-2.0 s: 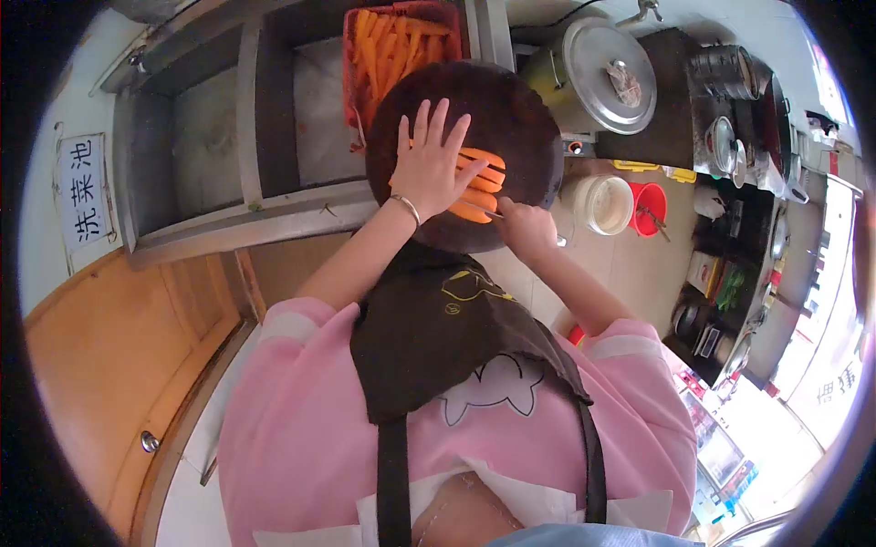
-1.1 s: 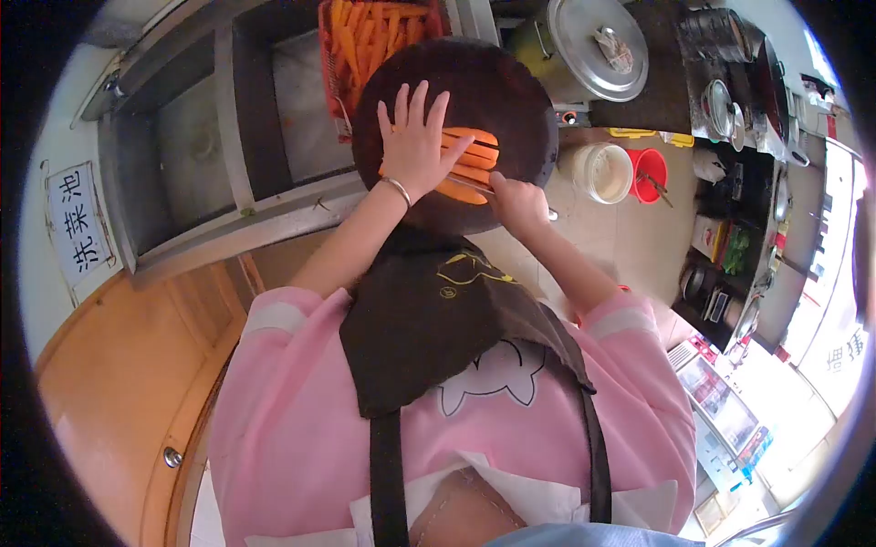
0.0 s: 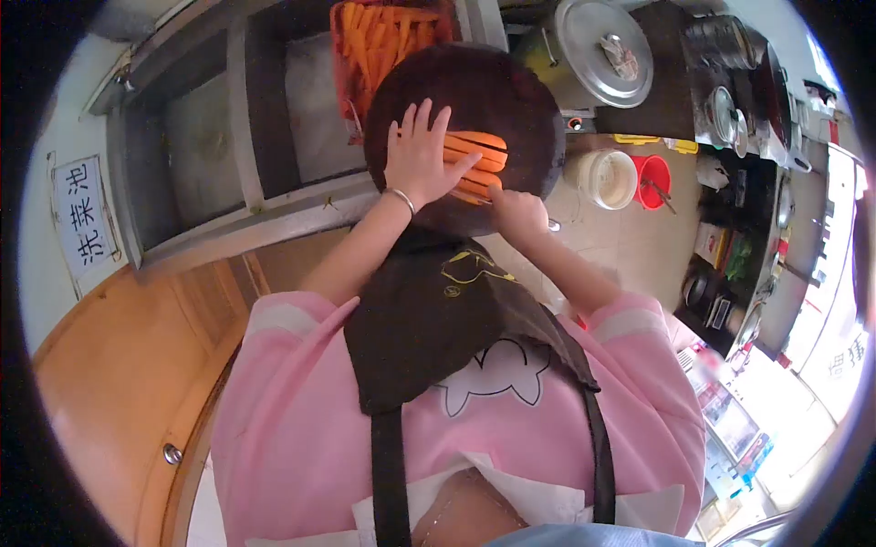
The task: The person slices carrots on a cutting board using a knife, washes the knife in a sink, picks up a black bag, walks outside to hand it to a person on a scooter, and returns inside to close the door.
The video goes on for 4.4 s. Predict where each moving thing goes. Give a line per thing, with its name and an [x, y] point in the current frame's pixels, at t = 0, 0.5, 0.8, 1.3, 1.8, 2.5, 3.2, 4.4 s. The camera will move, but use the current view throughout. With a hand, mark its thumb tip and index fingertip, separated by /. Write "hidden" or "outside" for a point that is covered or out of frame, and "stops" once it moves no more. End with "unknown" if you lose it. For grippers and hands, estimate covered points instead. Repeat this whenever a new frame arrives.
bunch of sliced carrot strips: [471, 163] [477, 163] [489, 171] [458, 107] [369, 10] hidden hidden hidden
wide steel cleaver: [467, 194] [481, 190] [529, 151] [580, 184] [539, 157] [227, 127] [227, 118] [69, 243]
left hand: [473, 153]/[444, 105] [435, 129]/[391, 74] [483, 231]/[494, 155] [468, 132]/[464, 88] [369, 20]/[346, 16] [174, 233]/[173, 229] [142, 189]/[149, 185] [84, 252]/[93, 234]
right hand: [495, 207]/[498, 201] [530, 223]/[534, 215] [543, 207]/[548, 208] [567, 220]/[569, 222] [527, 199]/[534, 206] [249, 151]/[258, 158] [224, 135]/[231, 136] [80, 238]/[72, 227]

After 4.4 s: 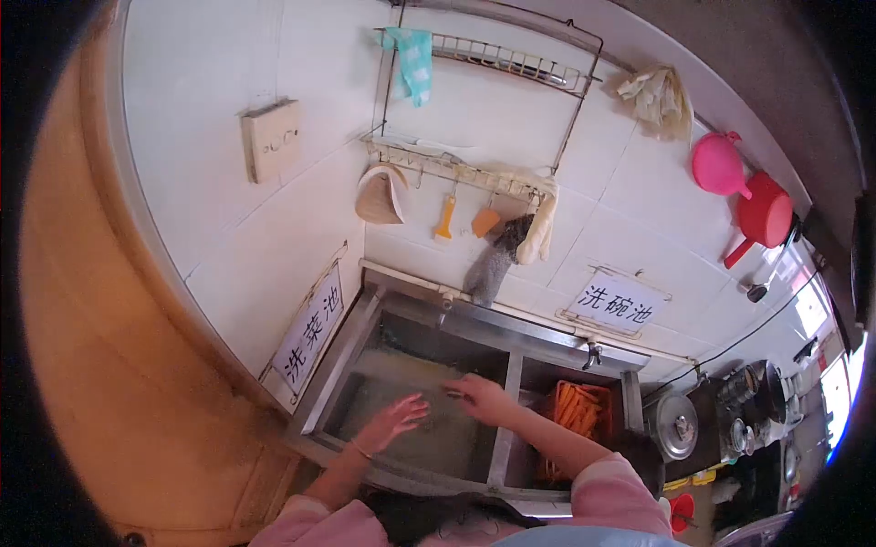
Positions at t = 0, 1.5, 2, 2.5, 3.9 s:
wide steel cleaver: [404, 379] [358, 384] [363, 377] [369, 369] outside
long narrow knife: hidden [596, 62] [438, 403] hidden hidden
left hand: [407, 405]/[419, 403] [371, 372]/[375, 376] [433, 366]/[434, 369] [382, 380]/[386, 381] [589, 533]/[586, 523]
right hand: [455, 403]/[446, 384] [660, 110]/[666, 105] [461, 429]/[462, 427] [444, 390]/[447, 375] outside

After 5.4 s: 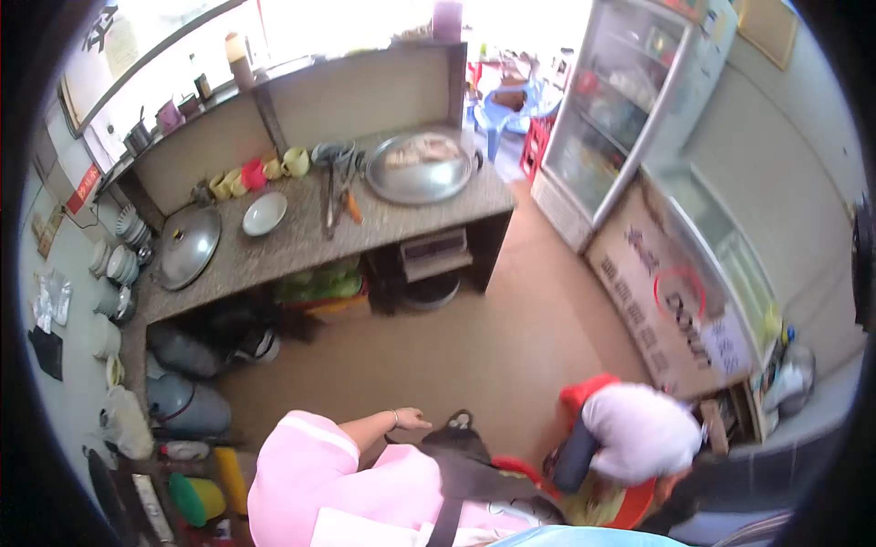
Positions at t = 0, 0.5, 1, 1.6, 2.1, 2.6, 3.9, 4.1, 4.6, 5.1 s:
small black plastic bag: hidden hidden hidden hidden [444, 39] [434, 43] [438, 35] [426, 37] [375, 37] [347, 32]
left hand: [431, 427]/[420, 416] [559, 224]/[557, 237] [559, 135]/[554, 144] [503, 84]/[500, 91] [467, 75]/[464, 82] [455, 75]/[453, 81] [454, 72]/[454, 78] [447, 63]/[446, 68] [372, 37]/[369, 38] [344, 31]/[343, 32]
right hand: [553, 436]/[554, 434] [601, 187]/[599, 190] [597, 158]/[597, 162] [511, 79]/[507, 83] [444, 40]/[443, 40] [446, 40]/[444, 40] [433, 31]/[435, 32] [416, 34]/[417, 35] [372, 35]/[371, 36] [345, 31]/[346, 32]

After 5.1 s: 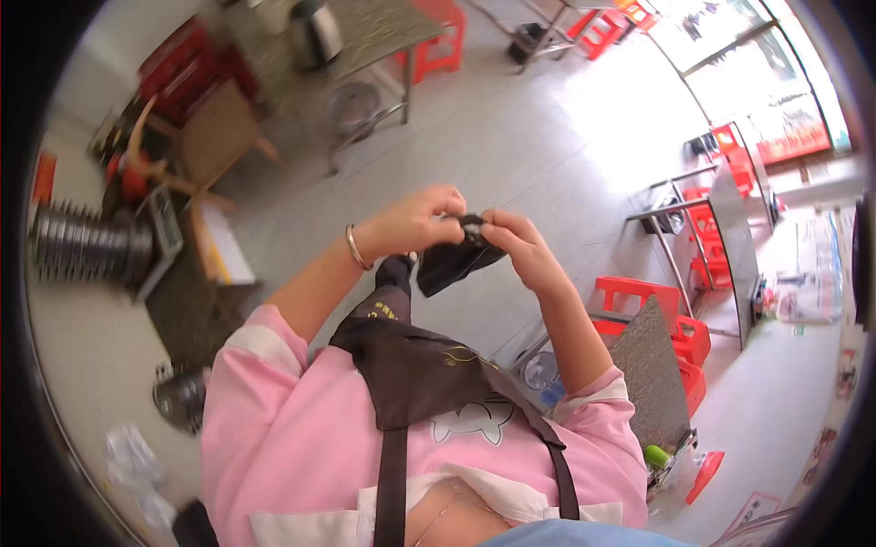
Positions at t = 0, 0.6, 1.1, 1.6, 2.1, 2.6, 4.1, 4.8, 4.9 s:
small black plastic bag: [458, 257] [655, 87] [699, 71] [718, 63] [725, 56] [728, 54] [719, 35] [711, 23] [711, 22]
plain sliding glass door: hidden [704, 21] [704, 21] [704, 21] [704, 21] [704, 21] outside outside outside
left hand: [458, 232]/[453, 229] [639, 68]/[636, 66] [652, 30]/[646, 28] [692, 41]/[687, 41] [718, 40]/[716, 41] [713, 30]/[712, 32] [713, 21]/[716, 24] [694, 9]/[694, 11] [692, 10]/[692, 12]
right hand: [480, 231]/[477, 240] [664, 84]/[659, 87] [707, 74]/[706, 76] [723, 63]/[722, 65] [729, 58]/[729, 59] [732, 56]/[732, 57] [722, 34]/[721, 34] [714, 22]/[714, 22] [713, 21]/[713, 21]

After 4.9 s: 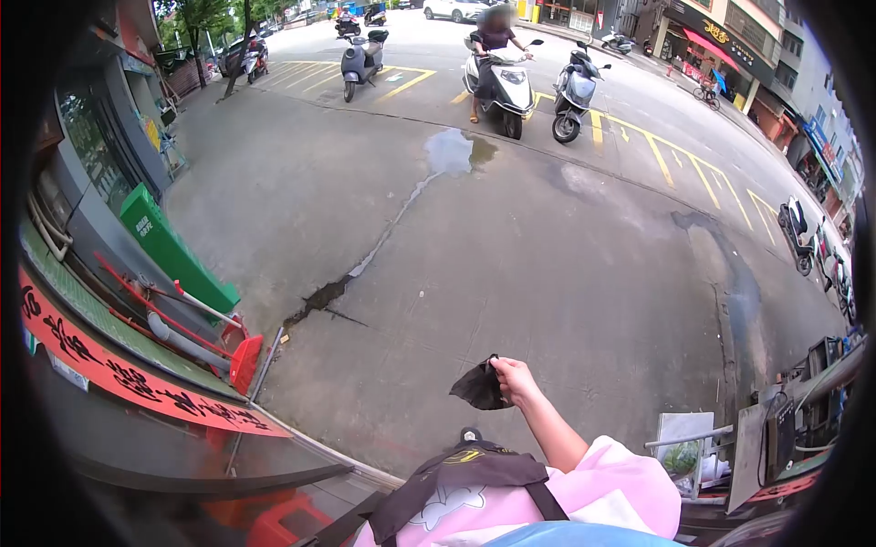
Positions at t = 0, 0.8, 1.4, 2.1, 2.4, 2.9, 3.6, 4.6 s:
small black plastic bag: [480, 386] [497, 98] [508, 55] [515, 36] [511, 33] [508, 31] [503, 24] hidden
left hand: [332, 480]/[341, 480] [433, 107]/[431, 109] [426, 126]/[427, 129] [486, 89]/[484, 92] [481, 83]/[481, 85] [487, 65]/[487, 67] [521, 84]/[520, 86] [550, 120]/[552, 124]
right hand: [492, 359]/[491, 364] [508, 78]/[507, 80] [514, 42]/[515, 43] [516, 23]/[518, 25] [513, 22]/[515, 24] [510, 21]/[510, 22] [517, 60]/[516, 62] [478, 110]/[479, 110]

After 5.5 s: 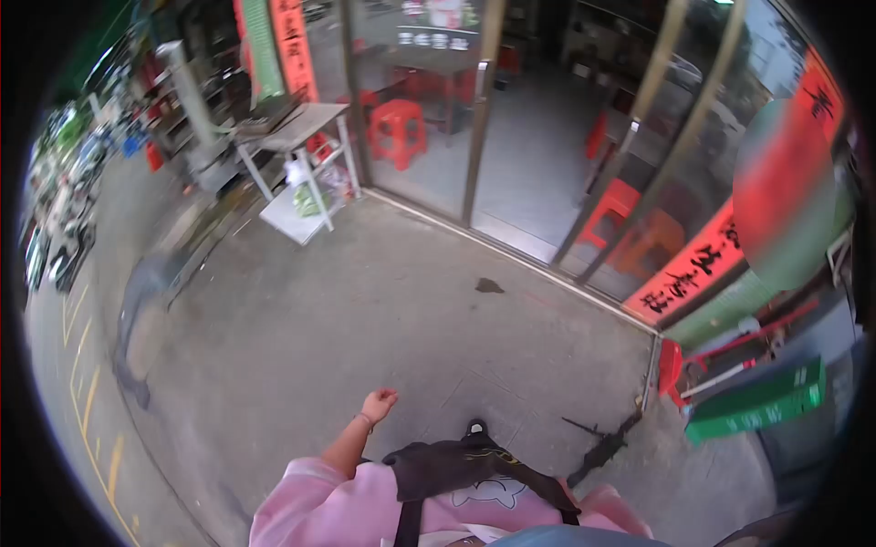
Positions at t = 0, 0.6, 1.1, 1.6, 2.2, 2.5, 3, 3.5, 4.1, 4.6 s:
plain sliding glass door: [657, 171] [657, 171] [657, 171] [698, 180] [707, 174] [692, 168] [650, 153] [577, 138] [546, 130] [539, 129]
sliding glass door with cat sticker: [418, 103] [418, 103] [418, 103] [418, 103] [418, 103] [418, 103] [418, 103] [470, 35] [458, 34] [456, 37]
left hand: [397, 395]/[395, 394] [471, 217]/[466, 221] [546, 154]/[546, 157] [564, 146]/[562, 149] [619, 117]/[626, 122] [606, 105]/[613, 111] [571, 86]/[573, 91] [542, 78]/[545, 82] [520, 72]/[524, 77] [518, 70]/[518, 75]
right hand: [548, 463]/[552, 462] [775, 199]/[751, 210] [636, 138]/[637, 144] [624, 118]/[625, 123] [624, 117]/[628, 122] [610, 107]/[613, 114] [517, 91]/[510, 91] [510, 70]/[501, 67] stops

